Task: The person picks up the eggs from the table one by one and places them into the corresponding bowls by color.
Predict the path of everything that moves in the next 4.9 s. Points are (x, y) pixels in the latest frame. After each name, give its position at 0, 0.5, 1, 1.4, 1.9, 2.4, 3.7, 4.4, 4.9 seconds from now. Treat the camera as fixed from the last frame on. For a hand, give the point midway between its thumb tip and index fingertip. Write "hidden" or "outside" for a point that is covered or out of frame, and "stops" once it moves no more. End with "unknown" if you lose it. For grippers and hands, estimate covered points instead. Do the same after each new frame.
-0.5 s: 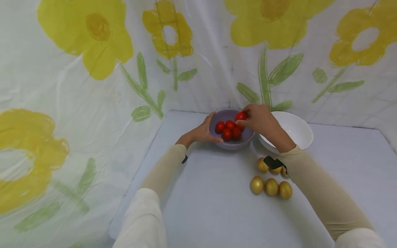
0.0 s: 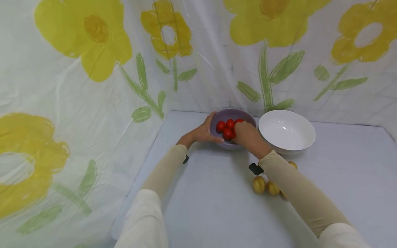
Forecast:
red egg: (240, 126) (238, 133) (236, 140) stops
golden egg: (264, 164) (264, 164) (264, 164) (264, 164) (264, 164) (264, 164) (264, 164) (266, 165) (276, 149)
left hand: (217, 125) (217, 125) (217, 125) (218, 125) (217, 126) (217, 126) (268, 161) (266, 167) (276, 152)
right hand: (232, 138) (231, 138) (234, 132) (281, 110) (305, 130) (301, 133) stops

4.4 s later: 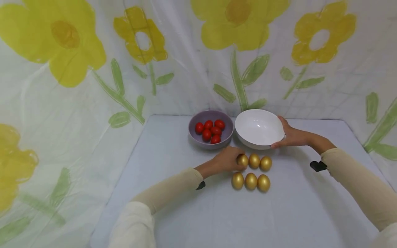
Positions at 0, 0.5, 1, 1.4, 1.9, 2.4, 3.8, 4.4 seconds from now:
golden egg: (243, 161) (249, 146) (252, 125) (250, 128) (249, 128) (251, 129) (259, 129) (259, 129)
left hand: (243, 163) (249, 148) (253, 126) (249, 128) (246, 128) (248, 130) (242, 168) (240, 182)

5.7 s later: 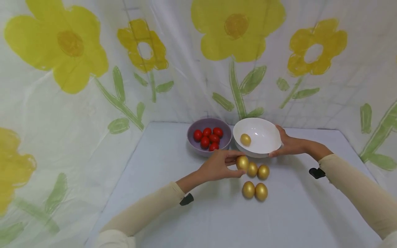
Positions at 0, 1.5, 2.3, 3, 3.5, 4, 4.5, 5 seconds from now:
golden egg: (243, 163) hidden (252, 135) stops
golden egg: (249, 189) (249, 189) (249, 189) (249, 189) (249, 188) (250, 168) (246, 129) (246, 134)
left hand: (243, 164) (245, 138) (251, 138) (250, 189) (250, 190) (250, 170) (244, 131) (243, 133)

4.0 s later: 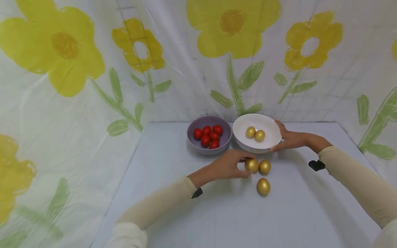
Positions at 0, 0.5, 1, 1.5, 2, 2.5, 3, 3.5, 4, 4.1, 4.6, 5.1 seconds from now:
golden egg: (251, 165) (246, 126) (245, 131) stops
golden egg: (253, 165) (253, 165) (253, 165) (253, 165) (253, 165) (253, 165) (253, 165) (253, 165) (253, 163) (253, 163) (255, 166) (254, 140)
left hand: (251, 167) (244, 128) (242, 130) (244, 131) (249, 128) (257, 120) (256, 149) (256, 161) (255, 165) (255, 166) (255, 171) (255, 141)

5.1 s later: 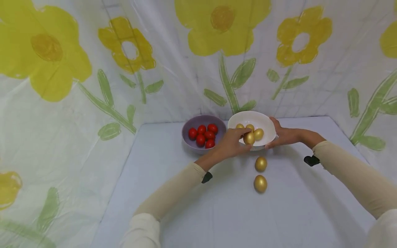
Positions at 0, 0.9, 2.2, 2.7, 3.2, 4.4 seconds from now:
left hand: (250, 139) (238, 132) (243, 134) (264, 144) (270, 162) (269, 166)

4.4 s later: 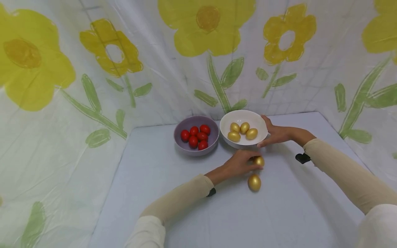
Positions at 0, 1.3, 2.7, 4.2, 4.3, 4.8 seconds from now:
golden egg: (259, 162) hidden (231, 132) stops
left hand: (261, 165) (226, 129) (229, 132) (256, 183) stops

